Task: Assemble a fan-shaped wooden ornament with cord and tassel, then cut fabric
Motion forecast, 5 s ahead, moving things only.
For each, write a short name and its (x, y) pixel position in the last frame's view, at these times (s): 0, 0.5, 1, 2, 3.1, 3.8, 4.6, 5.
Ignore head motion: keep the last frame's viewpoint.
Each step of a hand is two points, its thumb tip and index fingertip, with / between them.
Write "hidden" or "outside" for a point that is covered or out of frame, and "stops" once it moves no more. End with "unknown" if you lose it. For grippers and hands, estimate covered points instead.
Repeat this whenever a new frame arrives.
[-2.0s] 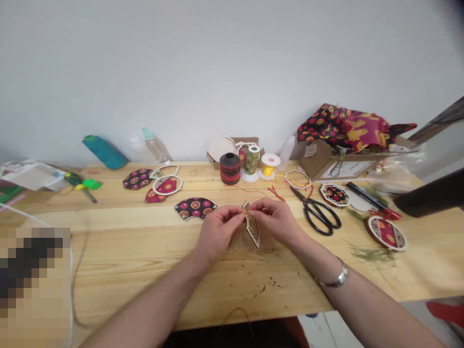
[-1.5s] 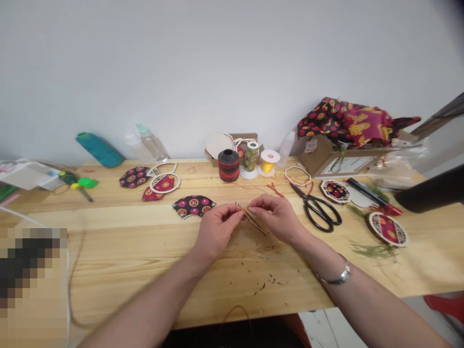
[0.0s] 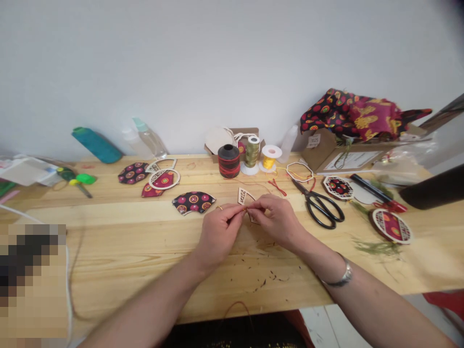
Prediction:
fan-shaped wooden frame: (246, 202) (248, 203) (251, 207) (253, 212) (254, 227) (251, 221) (244, 216) (246, 217)
left hand: (242, 212)/(251, 206) (242, 210)/(249, 203) (242, 207)/(244, 205) (245, 208)/(247, 206) (251, 216)/(255, 211) (246, 214)/(249, 213) (245, 221)/(253, 224) (246, 219)/(254, 220)
right hand: (251, 209)/(246, 213) (250, 208)/(246, 211) (250, 204)/(246, 206) (249, 203)/(251, 205) (247, 213)/(244, 212) (246, 210)/(251, 212) stops

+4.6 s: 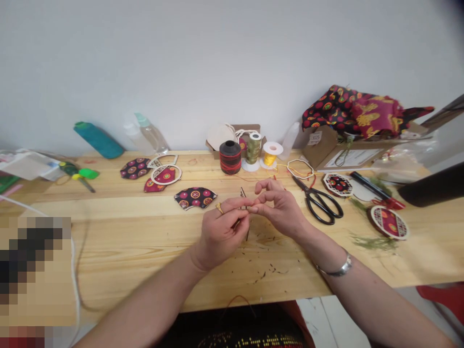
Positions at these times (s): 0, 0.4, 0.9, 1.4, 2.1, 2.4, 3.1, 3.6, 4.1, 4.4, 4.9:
fan-shaped wooden frame: (245, 211) (247, 211) (245, 217) (243, 219) (248, 221) (249, 220) (247, 217) (245, 219) (248, 218) (249, 221) (250, 222)
left hand: (246, 215)/(254, 218) (247, 214)/(254, 215) (244, 205)/(247, 207) (243, 204)/(247, 205) (242, 205)/(247, 205) (242, 206)/(248, 206) (243, 204)/(248, 203) (244, 207)/(251, 205) (243, 210)/(251, 208) stops

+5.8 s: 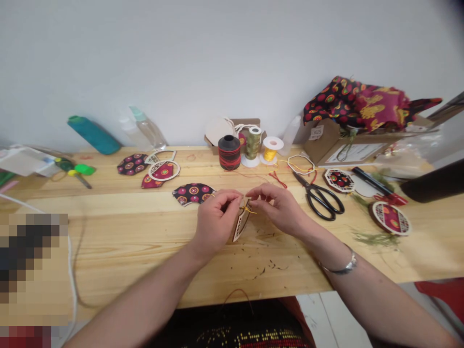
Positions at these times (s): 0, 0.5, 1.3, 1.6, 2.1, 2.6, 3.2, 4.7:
fan-shaped wooden frame: (241, 220) (243, 220) (244, 223) (246, 219) (245, 206) (250, 210) (248, 202) (252, 204)
yellow cord: (247, 208) (247, 207) (250, 205) (251, 205) (246, 197) (247, 201) (248, 194) (248, 201)
left hand: (239, 198)/(244, 200) (241, 200)/(245, 199) (253, 209)/(253, 204) (252, 206)/(249, 206) (246, 197)/(241, 196) (250, 204)/(249, 204) (246, 198)/(242, 198) (246, 205)/(251, 203)
right hand: (253, 201)/(247, 199) (250, 204)/(247, 206) (250, 202)/(249, 204) (254, 194)/(251, 195) (246, 199)/(248, 198) (247, 202)/(249, 204) (257, 187)/(254, 189) (244, 205)/(250, 201)

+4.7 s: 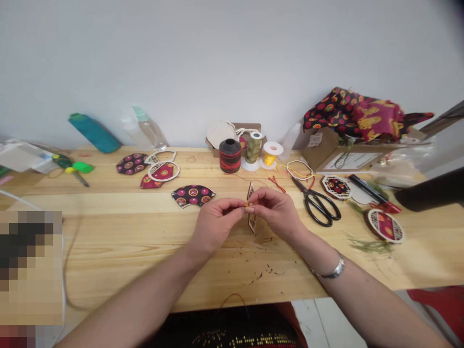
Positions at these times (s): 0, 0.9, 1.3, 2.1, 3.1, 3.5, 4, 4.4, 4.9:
fan-shaped wooden frame: (252, 208) (252, 207) (247, 203) (252, 210) (248, 205) (246, 217) (247, 217) (244, 217) (246, 223)
left hand: (246, 208)/(250, 206) (246, 209)/(250, 206) (244, 200)/(240, 199) (246, 209)/(250, 207) (245, 209)/(249, 209) (242, 215)/(251, 215) (244, 213)/(253, 217) (241, 207)/(247, 209) (243, 205)/(247, 208)
right hand: (243, 209)/(250, 205) (245, 209)/(250, 206) (249, 201)/(250, 199) (244, 208)/(244, 208) (244, 209)/(251, 208) (246, 214)/(255, 213) (247, 212)/(254, 212) (250, 203)/(248, 206) (251, 205)/(246, 206)

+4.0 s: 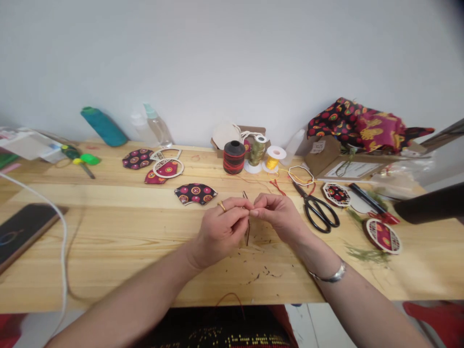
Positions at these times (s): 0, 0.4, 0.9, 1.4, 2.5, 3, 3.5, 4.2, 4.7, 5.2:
fan-shaped wooden frame: (248, 217) (245, 217) (247, 224) (245, 218) (244, 217) (245, 217) (247, 218) (246, 219) (246, 211) (250, 208)
left hand: (245, 213)/(254, 217) (243, 208)/(249, 210) (244, 206)/(248, 209) stops
right hand: (248, 213)/(255, 213) (252, 204)/(250, 207) (252, 206)/(248, 207) (253, 202)/(252, 209) (251, 203)/(253, 210) (252, 203)/(253, 209) (253, 201)/(253, 208) (254, 200)/(252, 204) (250, 203)/(251, 217) (251, 202)/(252, 211)

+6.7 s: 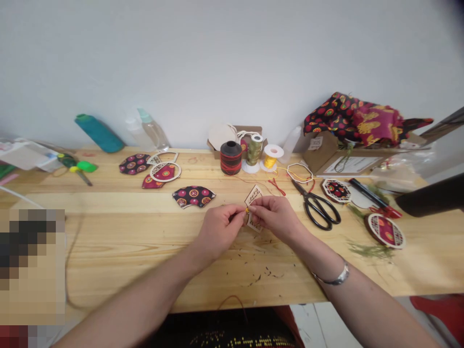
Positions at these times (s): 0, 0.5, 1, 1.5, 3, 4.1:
fan-shaped wooden frame: (254, 209) (251, 212) (249, 217) (245, 216) (253, 198) (249, 200)
left hand: (244, 213)/(250, 223) (243, 210)/(250, 215) (242, 210)/(253, 208) (240, 207)/(248, 210) (243, 210)/(248, 207) (241, 210)/(250, 215)
right hand: (246, 207)/(250, 216) (252, 205)/(246, 203) (253, 206)/(248, 208) (252, 202)/(250, 214) (248, 212)/(244, 212) (249, 212)/(242, 217)

